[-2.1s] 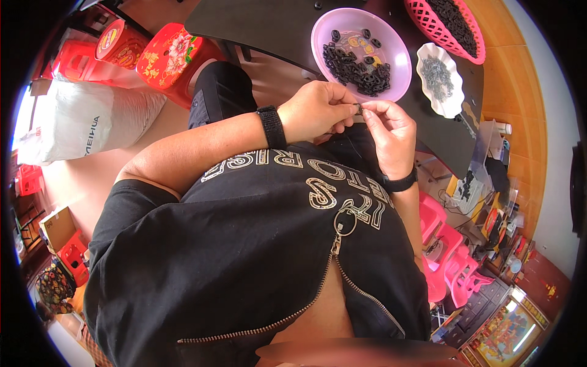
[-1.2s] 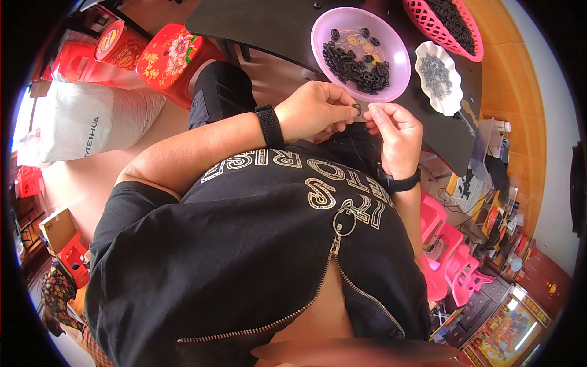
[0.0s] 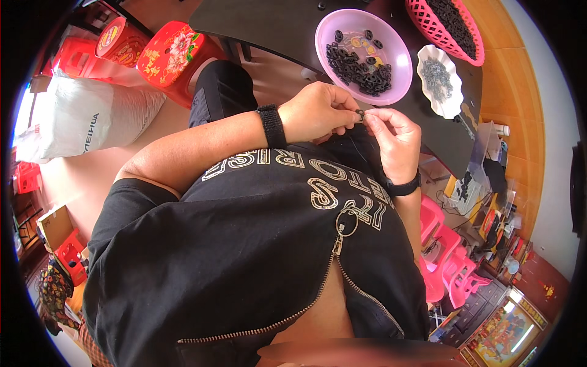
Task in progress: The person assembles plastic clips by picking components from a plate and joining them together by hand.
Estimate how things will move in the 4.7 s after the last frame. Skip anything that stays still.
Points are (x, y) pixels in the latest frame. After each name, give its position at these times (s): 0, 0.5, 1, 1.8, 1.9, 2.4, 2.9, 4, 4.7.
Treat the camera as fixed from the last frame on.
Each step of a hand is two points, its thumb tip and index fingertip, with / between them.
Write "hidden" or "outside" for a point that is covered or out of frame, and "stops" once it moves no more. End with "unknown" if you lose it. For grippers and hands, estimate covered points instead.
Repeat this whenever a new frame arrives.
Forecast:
left hand: (356, 117)/(355, 121) (354, 118)/(353, 122) (351, 120)/(348, 126) (353, 111)/(352, 118) (353, 111)/(352, 118) (353, 117)/(350, 121) (353, 116)/(350, 120) (317, 36)/(324, 29) (348, 60)/(349, 51)
right hand: (370, 116)/(365, 112) (366, 115)/(363, 117) (359, 117)/(360, 124) (368, 108)/(362, 103) (368, 108)/(362, 103) (363, 111)/(361, 118) (363, 113)/(361, 113) (408, 97)/(408, 95) (402, 98)/(402, 94)

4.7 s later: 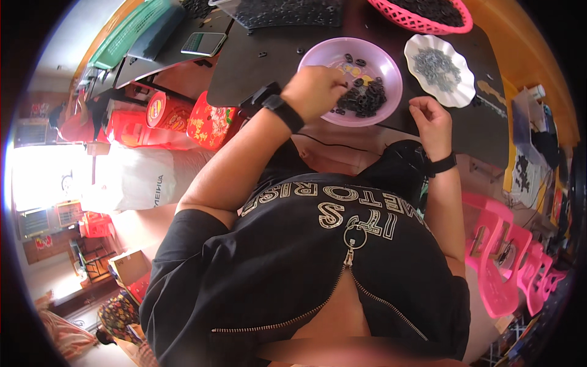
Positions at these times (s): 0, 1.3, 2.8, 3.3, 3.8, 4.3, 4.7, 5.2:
black plastic clip half: hidden (360, 126) (366, 134) (366, 136) (364, 144) (361, 149) (357, 145) (346, 127)
small metal spring: hidden (401, 125) (370, 136) (371, 134) (369, 137) (363, 146) (358, 142) hidden
left hand: (342, 91)/(342, 82) (356, 129)/(362, 126) (364, 136)/(374, 126) (359, 137)/(370, 127) (357, 146)/(371, 126) (356, 148)/(368, 130) (353, 145)/(363, 129) (340, 126)/(349, 112)
right hand: (412, 106)/(411, 102) (404, 119)/(403, 119) (378, 143)/(375, 139) (379, 136)/(375, 135) (370, 137)/(370, 139) (365, 143)/(366, 146) (359, 139)/(361, 144) (375, 99)/(374, 89)

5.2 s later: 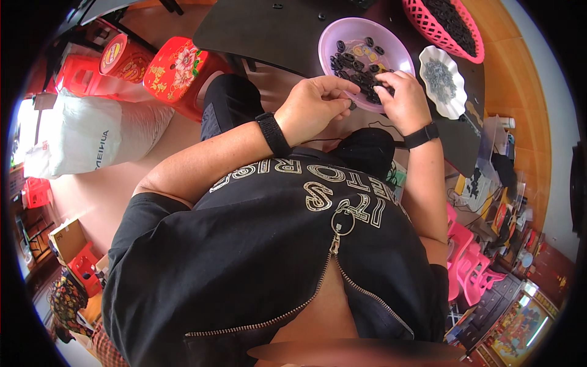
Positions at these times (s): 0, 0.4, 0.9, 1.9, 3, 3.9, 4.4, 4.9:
black plastic clip half: (352, 106) (352, 103) (356, 104) (367, 115) stops
black plastic clip half: hidden (381, 85) (392, 75) (388, 106) (372, 112) (368, 109) (370, 112) (370, 115)
left hand: (347, 103)/(357, 92) (347, 100)/(356, 90) (351, 102)/(360, 94) (362, 111)/(372, 100) (361, 114)/(373, 100) (361, 111)/(368, 96) (364, 110)/(371, 97) (366, 114)/(371, 102)
right hand: (379, 86)/(381, 77) (376, 87)/(379, 80) (390, 75)/(389, 69) (391, 110)/(388, 101) (377, 113)/(372, 103) (363, 122)/(369, 101) (363, 122)/(371, 105) (362, 123)/(371, 106)

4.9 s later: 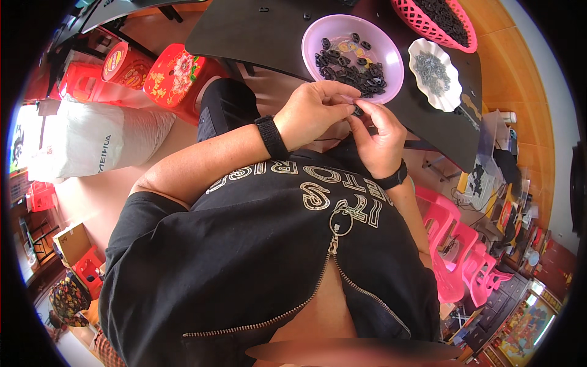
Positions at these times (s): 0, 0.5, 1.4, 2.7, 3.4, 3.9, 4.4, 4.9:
left hand: (353, 108)/(359, 97) (352, 110)/(360, 99) (353, 110)/(361, 100) (353, 110)/(363, 98) (344, 106)/(354, 93) (344, 108)/(355, 99) (349, 109)/(356, 104) (336, 99)/(349, 95)
right hand: (351, 118)/(358, 101) (350, 117)/(358, 103) (350, 121)/(357, 104) (352, 121)/(361, 104) (345, 120)/(350, 102) (357, 110)/(351, 107) (362, 112)/(353, 110) (447, 44)/(443, 38)

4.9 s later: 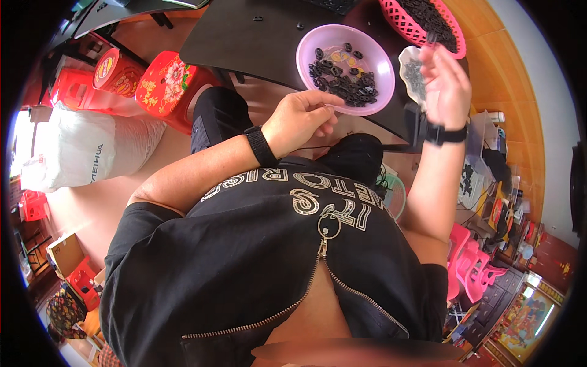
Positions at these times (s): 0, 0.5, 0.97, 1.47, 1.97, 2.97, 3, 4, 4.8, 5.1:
black plastic clip half: hidden hidden (360, 77) (331, 94) (326, 98) (329, 102) (329, 102) (328, 103) (349, 107) (352, 116)
small metal spring: hidden hidden hidden hidden hidden hidden hidden (345, 79) (355, 110) (361, 111)
left hand: (330, 109)/(341, 104) (318, 111)/(332, 105) (326, 106)/(335, 105) (330, 97)/(334, 96) (325, 99)/(334, 96) (323, 98)/(332, 100) (324, 98)/(333, 100) (323, 99)/(329, 99) (343, 108)/(343, 110) (347, 117)/(347, 119)
right hand: (437, 53)/(433, 48) (348, 88)/(350, 80) (360, 83)/(362, 78) (343, 101)/(342, 92) (351, 65)/(347, 61) (360, 70)/(358, 68) (358, 72)/(357, 70) (350, 77)/(351, 74) (358, 114)/(362, 104) (367, 113)/(364, 108)

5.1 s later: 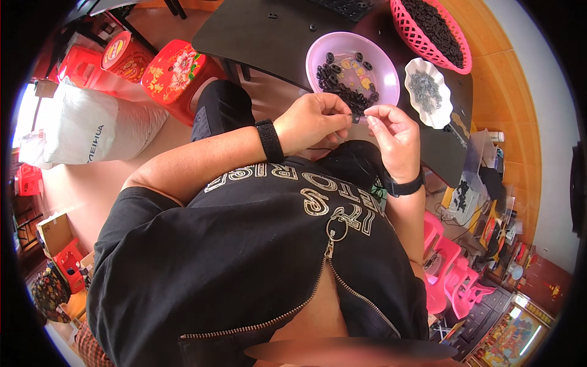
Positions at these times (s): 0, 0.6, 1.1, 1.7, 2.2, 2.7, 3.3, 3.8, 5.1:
black plastic clip half: (355, 118) (355, 131) (350, 128) (351, 109) (360, 110) (365, 117) (357, 109) (355, 113) (356, 126)
small metal spring: (364, 115) (357, 126) (350, 122) (352, 106) (361, 109) (366, 116) (358, 108) (356, 110) (356, 125)
left hand: (350, 120)/(349, 121) (351, 132)/(351, 130) (346, 125)/(346, 128) (341, 108)/(342, 112) (350, 108)/(353, 112) (355, 114)/(359, 120) (350, 103)/(351, 109) (347, 112)/(349, 115) (351, 123)/(350, 125)
right hand: (369, 117)/(367, 112) (359, 118)/(358, 124) (352, 116)/(352, 124) (365, 115)/(362, 115) (337, 123)/(345, 117) (338, 124)/(344, 112) (359, 122)/(365, 122) (355, 127)/(360, 120) (369, 117)/(367, 110)

